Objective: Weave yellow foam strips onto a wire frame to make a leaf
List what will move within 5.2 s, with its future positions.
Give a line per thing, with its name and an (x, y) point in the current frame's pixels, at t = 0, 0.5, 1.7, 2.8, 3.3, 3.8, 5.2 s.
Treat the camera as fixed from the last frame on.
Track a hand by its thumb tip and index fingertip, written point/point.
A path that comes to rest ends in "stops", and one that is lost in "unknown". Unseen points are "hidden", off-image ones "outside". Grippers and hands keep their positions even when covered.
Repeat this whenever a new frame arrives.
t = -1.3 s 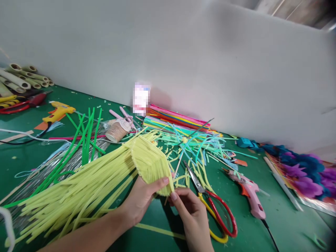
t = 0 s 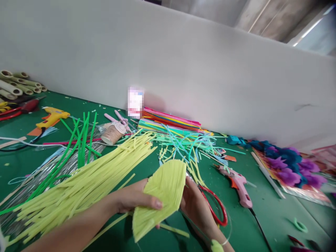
yellow woven leaf on wire frame: (161, 197) (162, 183) hidden (134, 172) (135, 176) (135, 175) (133, 174)
scissors with red and yellow handles: (206, 194) (206, 194) (194, 190) (185, 192) (187, 189) (186, 189) (179, 186)
left hand: (162, 205)/(170, 193) (154, 163)/(168, 176) unknown

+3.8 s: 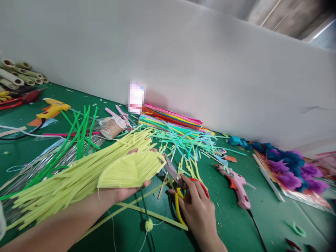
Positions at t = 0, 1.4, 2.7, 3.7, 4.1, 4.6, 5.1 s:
yellow woven leaf on wire frame: (132, 169) (131, 168) (138, 175) stops
scissors with red and yellow handles: (184, 186) (176, 183) (196, 183) stops
left hand: (139, 150)/(152, 148) (140, 152)/(152, 148) (139, 159)/(146, 157) (139, 160)/(151, 159) (140, 160)/(153, 162) (140, 160)/(155, 163) (140, 160)/(153, 160)
right hand: (178, 190)/(181, 176) (174, 184)/(179, 184) (173, 174)/(169, 182) (172, 176)/(171, 181) stops

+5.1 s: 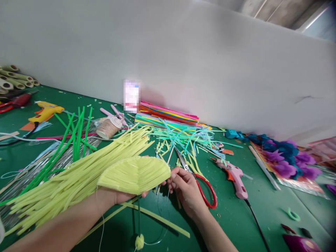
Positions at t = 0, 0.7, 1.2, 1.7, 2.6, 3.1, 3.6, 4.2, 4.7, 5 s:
yellow woven leaf on wire frame: (135, 175) (136, 176) (135, 175) (134, 175) (134, 174) (134, 176) (144, 164) (158, 157) (155, 175) (161, 162)
single yellow strip: (157, 217) (157, 217) (157, 217) (157, 217) (157, 217) (157, 217) (158, 219) (157, 208) (158, 223) (153, 195)
left hand: (138, 159)/(150, 158) (137, 159)/(150, 158) (138, 159)/(151, 158) (139, 159)/(153, 158) (140, 160)/(152, 163) (138, 158)/(152, 158) (146, 160)/(159, 162) (145, 151)/(163, 155) (150, 159)/(162, 159) (147, 154)/(159, 154)
right hand: (171, 173)/(170, 178) (171, 173)/(171, 179) (170, 174)/(171, 180) (168, 175)/(170, 180) (171, 172)/(169, 179) (169, 172)/(169, 178) (172, 172)/(172, 177) (175, 167)/(174, 168) (170, 170)/(169, 181) (174, 166)/(172, 176)

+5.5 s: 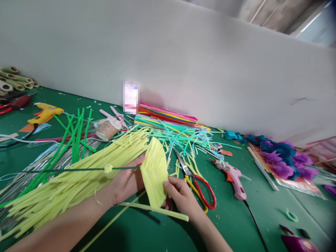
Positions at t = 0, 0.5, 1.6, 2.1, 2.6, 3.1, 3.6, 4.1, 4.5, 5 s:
yellow woven leaf on wire frame: (155, 172) (160, 191) (157, 196) (157, 196) (157, 196) (156, 197) (156, 196) (157, 202) (158, 208) (158, 208)
scissors with red and yellow handles: (192, 178) (192, 178) (190, 180) (190, 174) (195, 178) (185, 182) (189, 182) (182, 183) stops
single yellow strip: (154, 209) (144, 223) (148, 225) (148, 225) (148, 224) (148, 225) (147, 224) (145, 228) (140, 227) (140, 227)
left hand: (147, 157)/(161, 159) (153, 170)/(160, 156) (156, 179)/(155, 151) (153, 175)/(159, 156) (155, 175)/(159, 157) (157, 176)/(160, 159) (157, 176)/(159, 159) (158, 182)/(162, 161) (159, 192)/(167, 166) (158, 186)/(165, 167)
right hand: (163, 180)/(164, 193) (168, 198)/(175, 212) (195, 189)/(193, 177) (186, 184)/(189, 166) (178, 192)/(192, 165) (187, 188)/(185, 173) (195, 185)/(189, 173) (186, 186)/(181, 174) (189, 187)/(182, 172) (189, 185)/(183, 170)

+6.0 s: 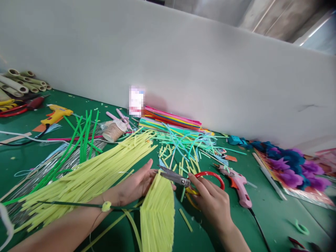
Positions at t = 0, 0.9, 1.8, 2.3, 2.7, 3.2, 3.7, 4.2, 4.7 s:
yellow woven leaf on wire frame: (158, 216) (159, 216) (157, 218) (157, 215) (156, 216) (157, 214) (157, 218) (161, 213) (160, 186)
single yellow strip: (135, 229) (132, 227) (131, 229) (130, 228) (129, 229) (131, 228) (130, 231) (135, 229) (158, 220)
left hand: (152, 161)/(172, 176) (153, 161)/(174, 179) (154, 164)/(174, 188) (155, 164)/(170, 190) (155, 164)/(169, 191) (155, 163)/(170, 187) (155, 165)/(169, 189) (156, 163)/(171, 181) (141, 149)/(158, 153)
right hand: (196, 185)/(189, 175) (191, 182)/(189, 180) (197, 189)/(193, 178) (162, 175)/(162, 179) (164, 177)/(163, 180) (163, 171)/(162, 178) (161, 179)/(162, 181) (169, 172)/(166, 177) (171, 181)/(161, 184)

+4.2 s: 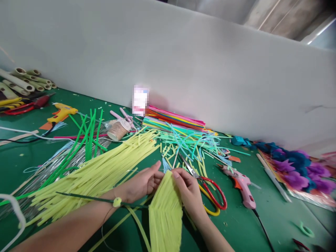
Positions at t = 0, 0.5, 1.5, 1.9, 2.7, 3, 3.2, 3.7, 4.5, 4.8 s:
yellow woven leaf on wire frame: (166, 211) (165, 185) (170, 171) (169, 163) (175, 170) (173, 173) (175, 177) (173, 169) stops
single yellow strip: (141, 227) (163, 219) (160, 201) (159, 203) (181, 201) (178, 197) (184, 185) (198, 187) (206, 186) (204, 184)
left hand: (161, 162)/(175, 181) (146, 149)/(162, 153) (161, 163)/(166, 161) (164, 171)/(167, 170) (161, 214)/(160, 210) (159, 221)/(158, 230) (166, 223)/(172, 235) (165, 213)/(164, 213) (162, 202)/(163, 201) (165, 202)/(165, 197)
right hand: (174, 171)/(171, 176) (176, 180)/(166, 184) (193, 174)/(173, 172) (180, 182)/(177, 187) (200, 177)/(194, 171) (200, 176)/(198, 182) (206, 175)/(205, 182) (232, 177)/(228, 175) (217, 174)/(207, 182) (204, 177)/(200, 184)

